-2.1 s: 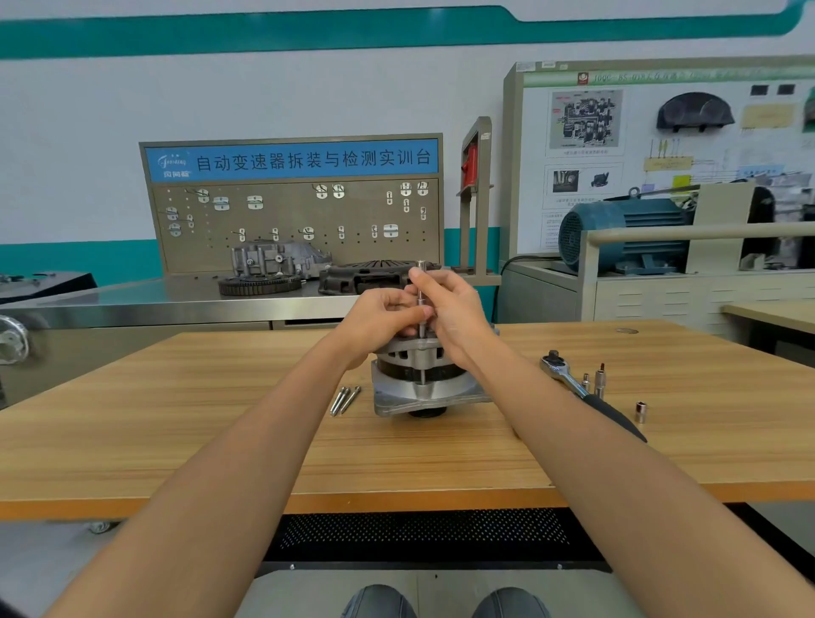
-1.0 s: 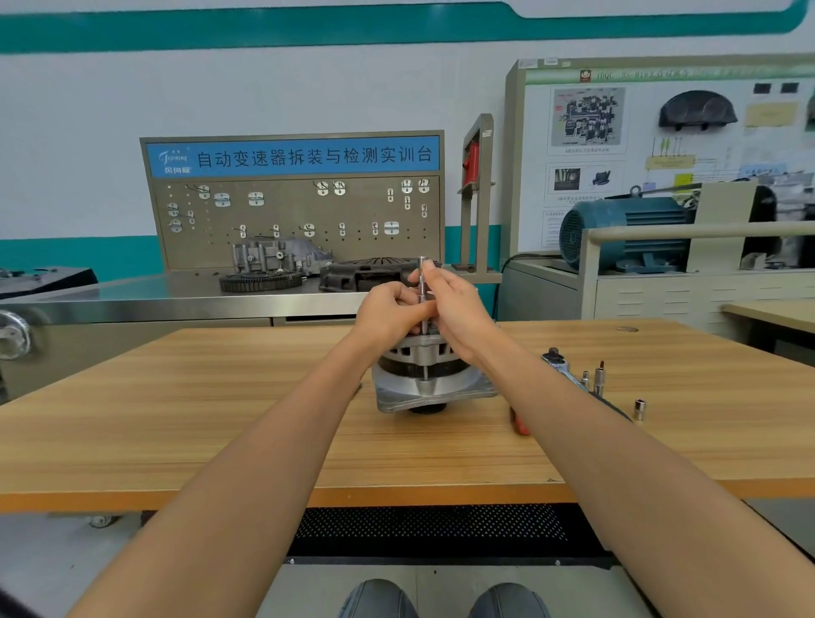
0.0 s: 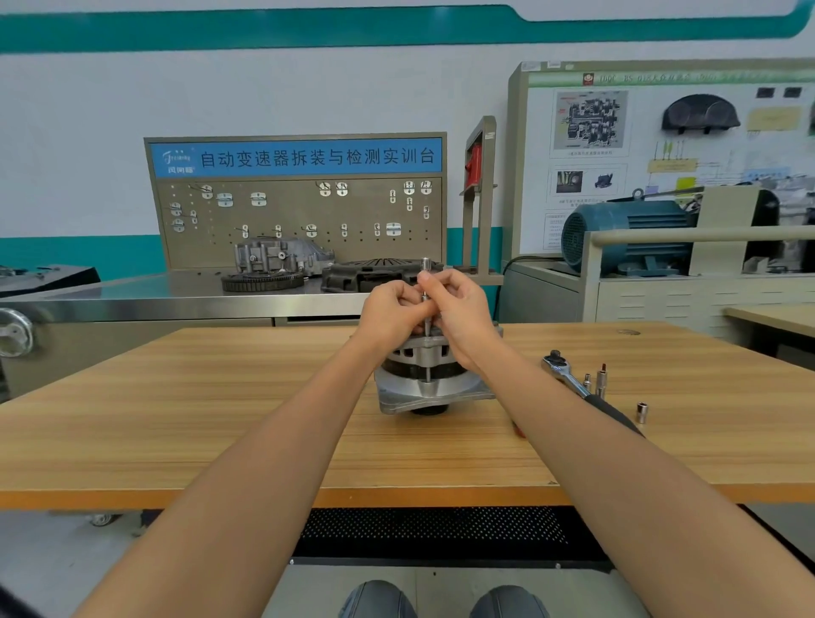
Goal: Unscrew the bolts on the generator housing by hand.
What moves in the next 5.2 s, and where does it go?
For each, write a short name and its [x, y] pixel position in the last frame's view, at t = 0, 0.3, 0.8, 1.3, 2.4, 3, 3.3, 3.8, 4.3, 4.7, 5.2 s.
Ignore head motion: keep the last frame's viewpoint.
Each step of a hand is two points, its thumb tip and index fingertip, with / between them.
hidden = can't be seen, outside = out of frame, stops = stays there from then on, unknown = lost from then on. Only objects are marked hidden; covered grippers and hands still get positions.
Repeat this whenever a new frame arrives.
left hand: [436, 301]/[422, 306] [440, 297]/[426, 305] [433, 303]/[434, 302] [430, 301]/[417, 301] [437, 300]/[431, 298] [438, 299]/[426, 300] [428, 303]/[422, 299] [429, 300]/[438, 294] [431, 304]/[430, 298] [435, 303]/[417, 299] [433, 300]/[428, 301]
right hand: [420, 275]/[419, 283] [429, 274]/[413, 277] [422, 271]/[410, 276] [414, 278]/[413, 281] [414, 277]/[417, 286] [424, 272]/[410, 280] [411, 274]/[402, 279] [415, 280]/[416, 290] stops

